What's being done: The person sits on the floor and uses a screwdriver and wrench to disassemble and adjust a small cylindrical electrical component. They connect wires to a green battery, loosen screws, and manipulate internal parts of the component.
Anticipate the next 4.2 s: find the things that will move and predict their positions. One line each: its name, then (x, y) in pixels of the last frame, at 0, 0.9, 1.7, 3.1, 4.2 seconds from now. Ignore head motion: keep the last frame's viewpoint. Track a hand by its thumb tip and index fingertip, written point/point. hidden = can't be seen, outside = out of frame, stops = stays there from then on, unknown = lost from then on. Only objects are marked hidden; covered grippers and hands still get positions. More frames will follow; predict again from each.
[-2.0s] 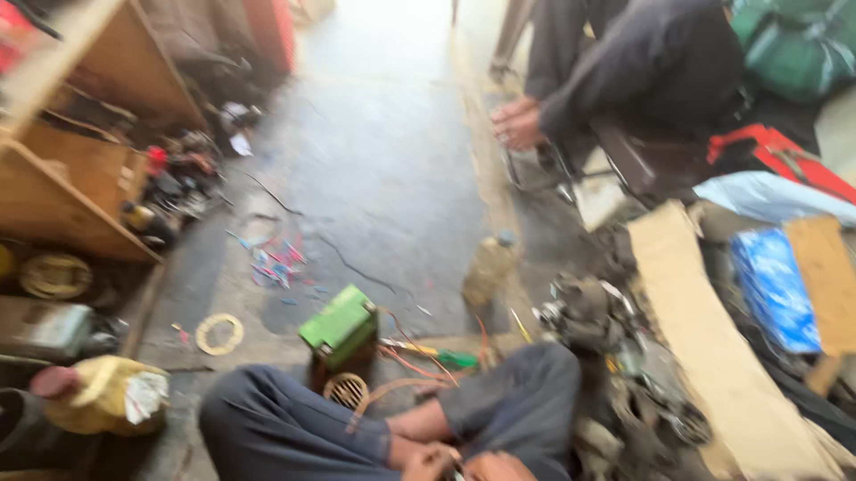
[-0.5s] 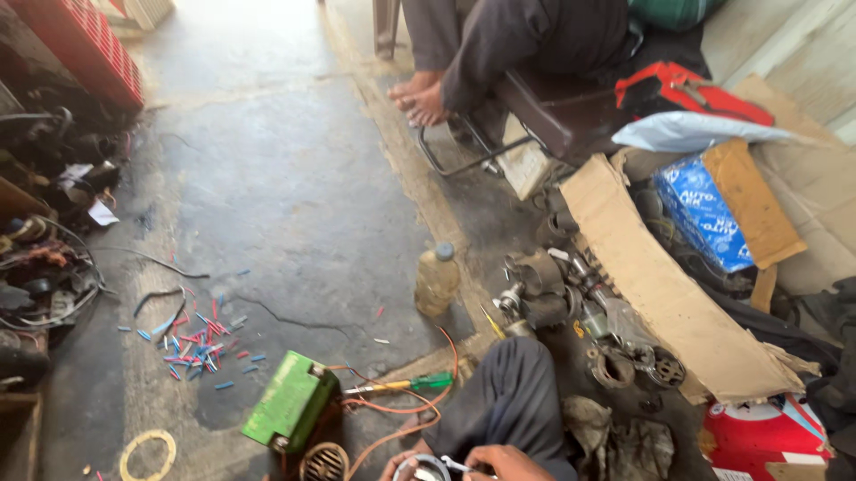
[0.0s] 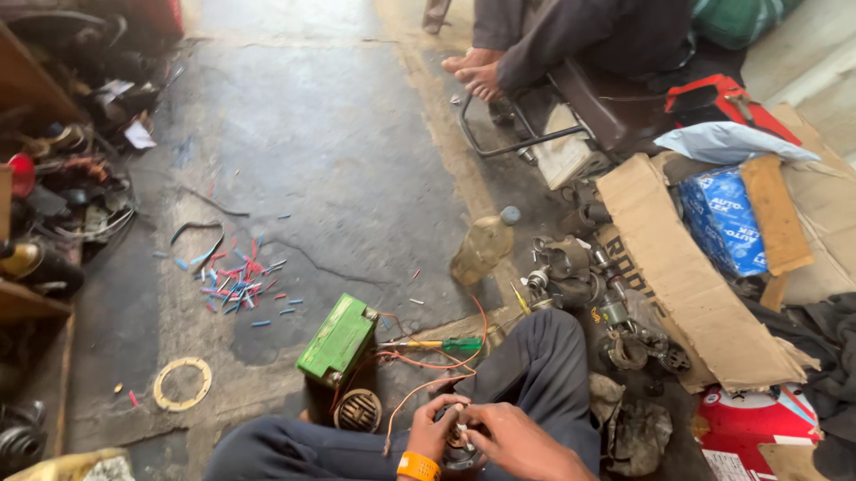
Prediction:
round black horn body: (459, 441) (455, 442) (476, 399) (410, 336) (410, 336)
small silver wrench: (481, 415) (469, 418) (451, 375) (441, 360) (441, 360)
left hand: (458, 412)/(463, 409) (466, 429)/(467, 422) (463, 434)/(453, 406) outside (451, 435)/(448, 411)
right hand: (467, 437)/(461, 426) (476, 449)/(466, 437) (469, 381)/(451, 385) (538, 346)/(530, 342) (560, 367)/(619, 347)

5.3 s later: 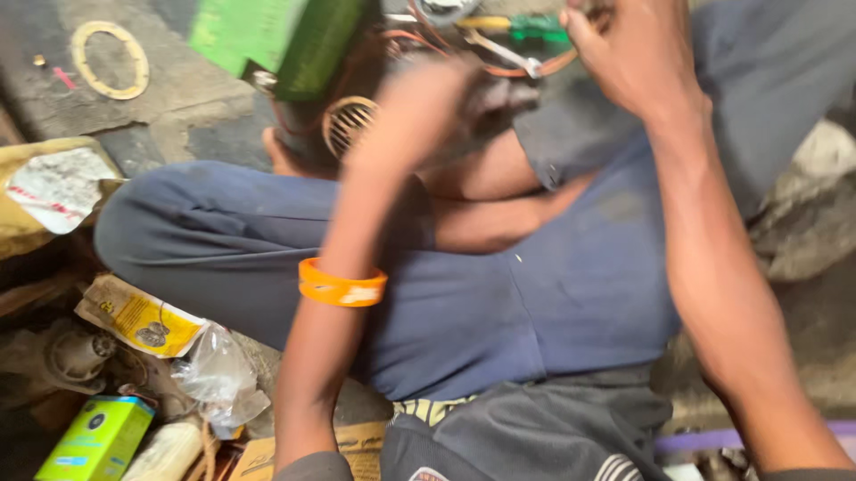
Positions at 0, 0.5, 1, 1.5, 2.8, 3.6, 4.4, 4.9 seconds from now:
round black horn body: (445, 8) (445, 8) (445, 8) (445, 8) (445, 8) (445, 8) (445, 8) (445, 61)
brown piece of sandpaper: (503, 99) (506, 73) (489, 98) (481, 100) (477, 81) (470, 100) (417, 160) (427, 169)
left hand: (466, 88)/(481, 63) (475, 89)/(459, 65) (463, 58)/(453, 65) (457, 42)/(450, 57) (444, 69)/(441, 51) (435, 89)/(435, 66) (425, 178)/(423, 162) (422, 111)/(407, 83)
right hand: (570, 17)/(578, 3) (526, 33)/(528, 27) (496, 104)/(493, 91) (482, 101)/(473, 91) (503, 88)/(496, 55) (502, 95)/(493, 83) (465, 26)/(471, 15) (477, 62)/(470, 31)

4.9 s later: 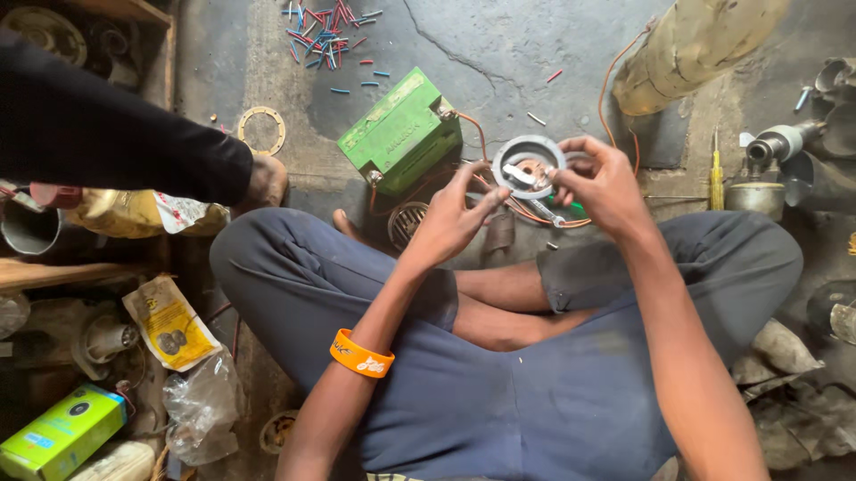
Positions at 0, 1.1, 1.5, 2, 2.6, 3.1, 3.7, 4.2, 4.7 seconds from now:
round black horn body: (528, 167) (474, 189) (485, 185) (474, 177) (480, 180) (497, 188) (484, 206) (487, 208) (489, 212)
green-handled screwdriver with yellow shaft: (567, 203) (567, 203) (544, 189) (570, 140) (575, 145) (564, 167) (575, 211) (553, 262) (550, 265)
left hand: (501, 195)/(495, 173) (450, 161)/(464, 162) (472, 175)/(478, 167) (475, 182)/(474, 155) (483, 172)/(496, 174) (488, 175)/(504, 185) (506, 204)/(504, 187) (513, 213)/(512, 199) (516, 215)/(513, 203)
right hand: (552, 175)/(553, 153) (558, 191)/(560, 171) (557, 200)/(553, 178) (582, 151)/(575, 147) (588, 170)/(589, 160) (582, 185)/(590, 172) (605, 225)/(607, 196) (593, 289)/(602, 267) (591, 292)/(598, 268)

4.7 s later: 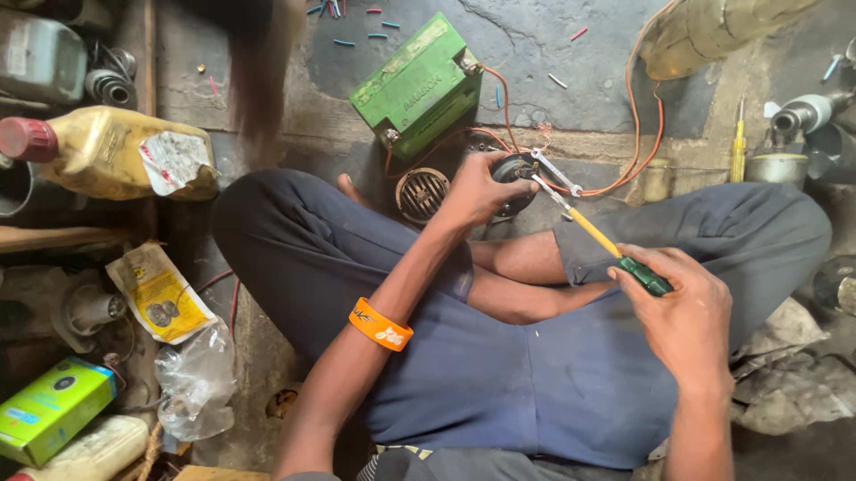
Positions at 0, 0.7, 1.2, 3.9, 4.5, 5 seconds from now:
round black horn body: (514, 182) (553, 225) (604, 259) (609, 233) (613, 247) (614, 241)
green-handled screwdriver with yellow shaft: (605, 240) (652, 288) (704, 322) (698, 286) (724, 330) (684, 324)
left hand: (536, 186)/(531, 174) (580, 250)/(573, 226) (625, 283)/(619, 248) (620, 270)/(633, 218) (618, 279)/(642, 241) (626, 278)/(645, 235)
right hand: (620, 269)/(628, 243) (682, 348)/(685, 301) (761, 405)/(741, 341) (744, 316)/(737, 289) (742, 378)/(744, 345) (713, 382)/(721, 331)

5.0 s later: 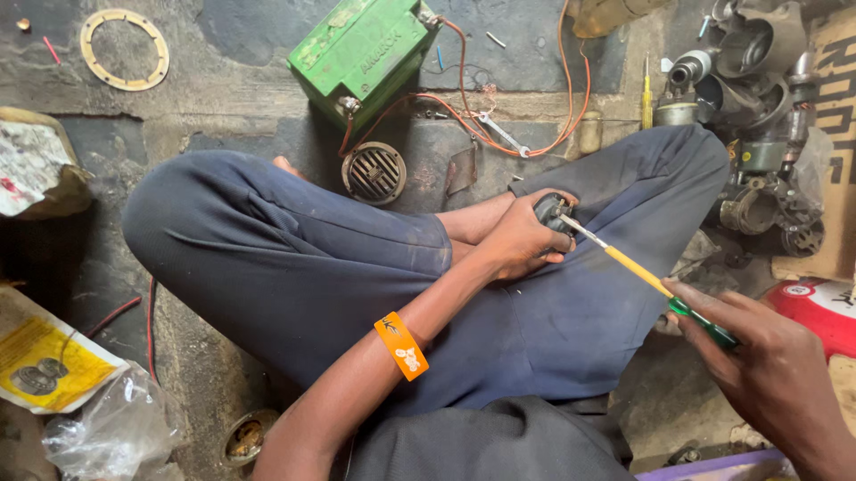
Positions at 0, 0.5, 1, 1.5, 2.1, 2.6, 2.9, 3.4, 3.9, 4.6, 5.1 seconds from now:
round black horn body: (554, 214) (555, 212) (556, 214) (554, 216) (559, 221) (556, 222) (550, 220) (548, 221) (574, 234) (605, 221) (600, 220)
green-handled screwdriver with yellow shaft: (647, 277) (645, 262) (647, 261) (649, 260) (651, 253) (644, 247) (641, 243) (657, 273) (651, 321) (674, 333) (681, 313)
left hand: (572, 246)/(578, 204) (573, 244)/(579, 206) (574, 244)/(580, 208) (573, 244)/(582, 212) (569, 255)/(578, 221) (566, 249)/(564, 217) (560, 245)/(560, 216) (561, 246)/(561, 215) (570, 257)/(581, 202) (581, 263)/(602, 190) (605, 245)/(591, 205)
right hand: (675, 321)/(674, 277) (682, 311)/(675, 269) (682, 308)/(675, 267) (686, 304)/(676, 262) (709, 297)/(686, 257) (707, 294)/(669, 246) (698, 281)/(670, 238) (705, 282)/(675, 282) (689, 342)/(654, 340) (681, 376)/(688, 350) (697, 357)/(703, 338)

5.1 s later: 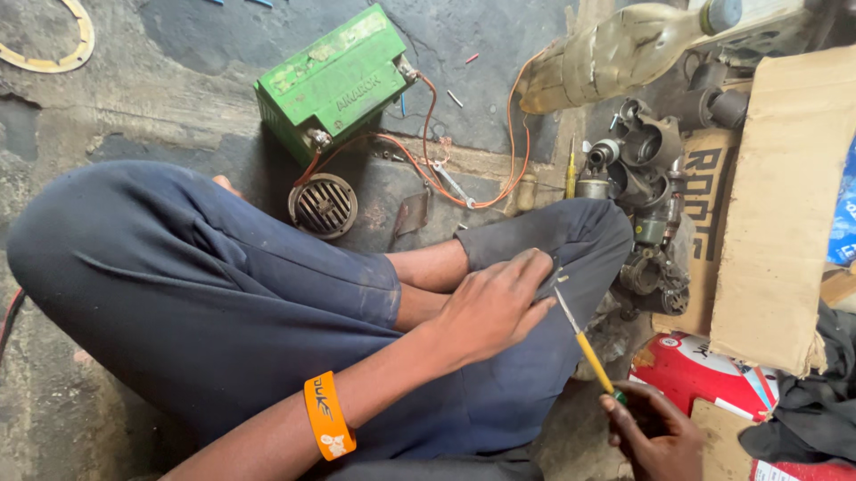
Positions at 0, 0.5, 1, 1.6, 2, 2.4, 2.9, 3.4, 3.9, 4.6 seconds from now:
round black horn body: (547, 281) (533, 275) (533, 276) (529, 290) (509, 291) (486, 270) (505, 235) (348, 249) (355, 235) (357, 289)
green-handled screwdriver with yellow shaft: (595, 363) (631, 363) (636, 362) (628, 360) (590, 355) (522, 344) (611, 332) (524, 403) (451, 299) hidden
left hand: (550, 305)/(540, 266) (556, 290)/(530, 273) (555, 296)/(531, 272) (540, 306)/(526, 269) (514, 308)/(506, 268) (505, 267)/(502, 224) (521, 238)/(515, 211) (307, 233)/(354, 198) (313, 226)/(352, 192) (316, 279)/(336, 218)
right hand: (608, 406)/(612, 387) (645, 406)/(659, 379) (652, 406)/(663, 384) (658, 406)/(662, 376) (614, 397)/(619, 365) (596, 358)/(574, 340) (628, 364)/(594, 362) (542, 433)/(514, 451) (480, 319)/(454, 328) unknown

